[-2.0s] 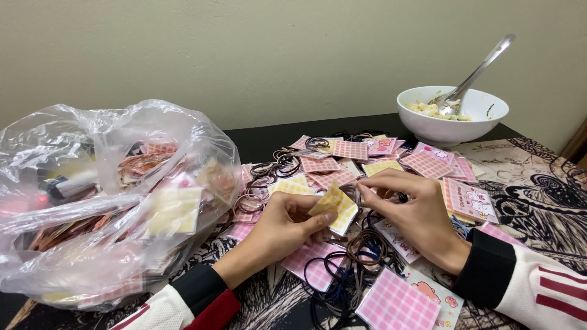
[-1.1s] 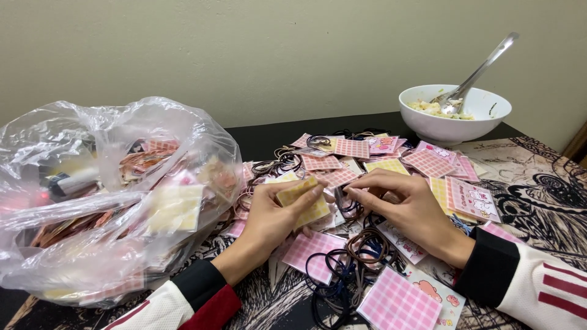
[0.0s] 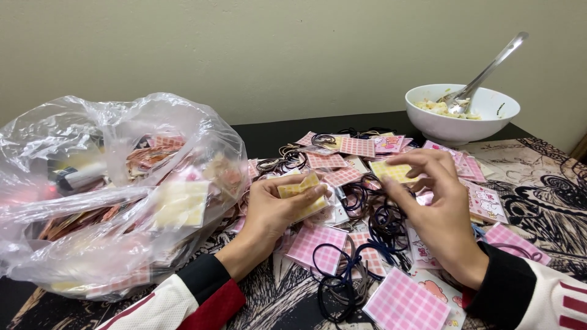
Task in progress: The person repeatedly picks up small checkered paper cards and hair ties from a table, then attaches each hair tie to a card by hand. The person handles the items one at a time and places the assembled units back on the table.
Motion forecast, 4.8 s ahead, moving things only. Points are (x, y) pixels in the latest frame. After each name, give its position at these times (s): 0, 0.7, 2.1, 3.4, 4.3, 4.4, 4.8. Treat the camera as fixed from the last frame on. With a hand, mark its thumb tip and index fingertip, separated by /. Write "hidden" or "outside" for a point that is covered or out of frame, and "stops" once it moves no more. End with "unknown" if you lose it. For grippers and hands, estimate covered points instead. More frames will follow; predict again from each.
yellow checkered card in clear sleeve: (305, 195) (305, 196) (311, 201) (307, 198) (317, 193) (317, 188) (318, 188)
brown hair ties: hidden (371, 205) (341, 192) (339, 184) (346, 180) stops
left hand: (321, 192)/(319, 180) (325, 195)/(323, 183) (336, 198)/(327, 179) (324, 189)/(318, 181) (331, 183)/(327, 172) (325, 184)/(319, 175) (325, 187)/(321, 183)
right hand: (386, 182)/(389, 163) (372, 202)/(365, 198) (335, 191)/(337, 178) (355, 167)/(352, 203) (336, 191)/(337, 176) (341, 186)/(341, 173) (329, 199)/(331, 181)

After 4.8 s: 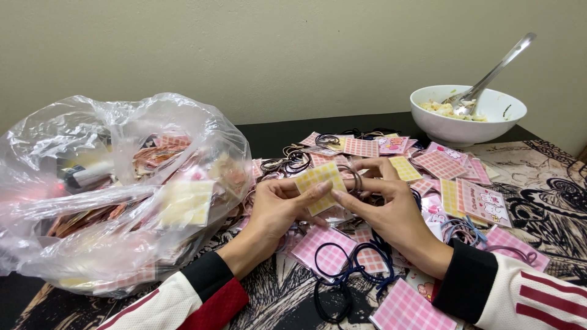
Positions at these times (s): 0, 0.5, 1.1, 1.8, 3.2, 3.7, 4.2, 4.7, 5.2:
yellow checkered card in clear sleeve: (321, 188) (331, 183) (338, 191) (336, 190) (333, 192) (338, 190) stops
left hand: (328, 187)/(324, 183) (325, 183)/(324, 181) (333, 190)/(331, 185) (332, 192)/(328, 183) (326, 180)/(326, 174) (305, 167)/(309, 167) (314, 171)/(312, 179) (319, 180)/(312, 177) (317, 180)/(309, 176)
right hand: (332, 199)/(334, 181) (336, 193)/(335, 183) (335, 202)/(332, 194) (333, 207)/(328, 193) (364, 162)/(351, 179) (362, 169)/(356, 171) (361, 169)/(357, 168) (360, 169)/(356, 166) (357, 174)/(357, 167)

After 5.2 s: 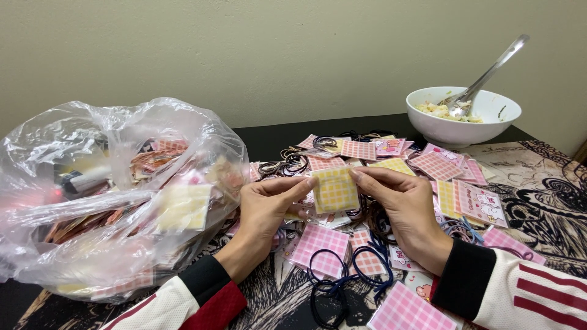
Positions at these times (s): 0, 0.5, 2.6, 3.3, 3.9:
yellow checkered card in clear sleeve: (335, 190) (335, 191) (336, 158) hidden hidden
left hand: (314, 182)/(306, 178) (316, 181)/(308, 177) (297, 192)/(319, 192) (253, 212)/(261, 207) (291, 172)/(311, 181)
right hand: (354, 176)/(354, 168) (356, 174)/(362, 157) (361, 199)/(354, 166) (131, 182)/(153, 169) (393, 220)/(396, 223)

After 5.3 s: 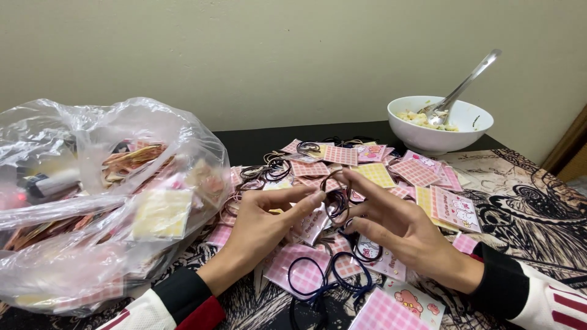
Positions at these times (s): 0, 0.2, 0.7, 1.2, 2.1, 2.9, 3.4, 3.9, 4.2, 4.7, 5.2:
brown hair ties: (336, 195) (332, 200) (351, 220) (379, 192) (363, 198) (345, 205) (339, 210) (342, 205) (338, 212) (342, 207) (341, 203)
salmon-pink checkered card in clear sleeve: (310, 225) (310, 225) (310, 225) (314, 224) (293, 197) (310, 223) (309, 223) (311, 223) (311, 224) (314, 222) (316, 220)
left hand: (319, 201)/(320, 188) (320, 209)/(320, 199) (333, 226)/(334, 216) (305, 227)/(325, 201) (308, 201)/(309, 193) (328, 232)/(330, 222) (324, 230)/(328, 213) (325, 227)/(328, 214) (328, 234)/(330, 218) (329, 235)/(333, 214) (325, 219)/(332, 220)
right hand: (358, 225)/(347, 168) (359, 227)/(338, 179) (341, 231)/(330, 214) (378, 177)/(359, 180) (347, 210)/(347, 193) (318, 210)/(314, 198) (317, 216)/(311, 199) (323, 206)/(317, 195) (318, 215)/(315, 204) (319, 208)/(315, 199) (322, 202)/(315, 196)

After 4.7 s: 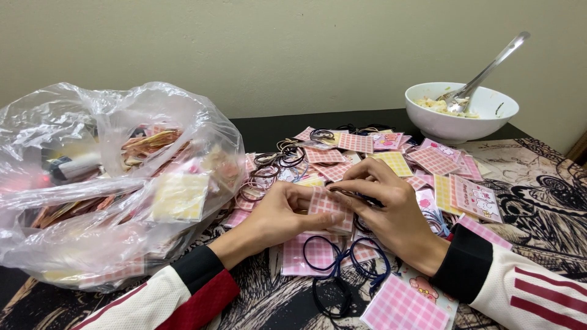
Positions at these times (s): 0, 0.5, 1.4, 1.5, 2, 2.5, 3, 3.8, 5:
brown hair ties: (358, 195) (357, 192) (364, 188) (364, 187) (368, 181) (383, 170) (375, 182) (354, 198) (336, 175)
salmon-pink checkered card in clear sleeve: (330, 210) (332, 208) (337, 205) (337, 205) (339, 206) (332, 194) (309, 198) (312, 205) (307, 196)
left hand: (344, 224)/(348, 202) (340, 207)/(347, 209) (344, 207)/(351, 208) (344, 207)/(350, 208) (343, 207)/(349, 204) (329, 197)/(334, 199) (329, 192)/(324, 184) (333, 207)/(333, 190) (335, 193)/(327, 181)
right hand: (334, 196)/(331, 187) (337, 190)/(330, 184) (346, 183)/(341, 187) (347, 183)/(342, 187) (351, 177)/(346, 179) (366, 160)/(360, 167) (347, 177)/(343, 170) (336, 205)/(328, 191) (334, 197)/(334, 187)

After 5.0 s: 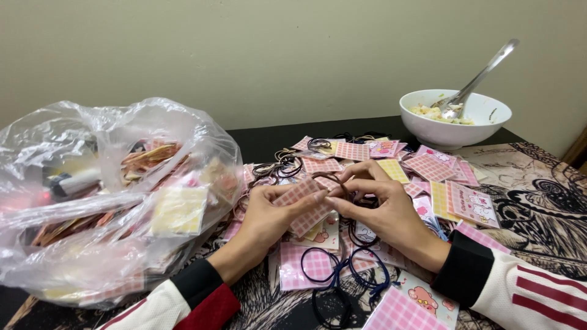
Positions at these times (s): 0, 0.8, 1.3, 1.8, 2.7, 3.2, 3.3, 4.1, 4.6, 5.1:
salmon-pink checkered card in clear sleeve: (304, 205) (311, 194) (311, 191) (315, 197) (322, 189) (327, 192) (323, 190) (327, 212) (336, 210) (335, 211)
left hand: (331, 202)/(324, 190) (324, 199)/(320, 203) (325, 198)/(321, 203) (328, 201)/(326, 208) (316, 192)/(319, 192) (324, 195)/(325, 190) (317, 192)/(319, 187) (325, 206)/(329, 189) (318, 200)/(323, 188) (321, 202)/(324, 193)
right hand: (330, 205)/(330, 196) (331, 206)/(328, 198) (326, 214)/(329, 214) (326, 215)/(338, 222) (333, 202)/(323, 192) (327, 212)/(319, 197) (332, 204)/(324, 183) (344, 195)/(344, 156) (357, 192)/(365, 174) (354, 179)/(342, 192)

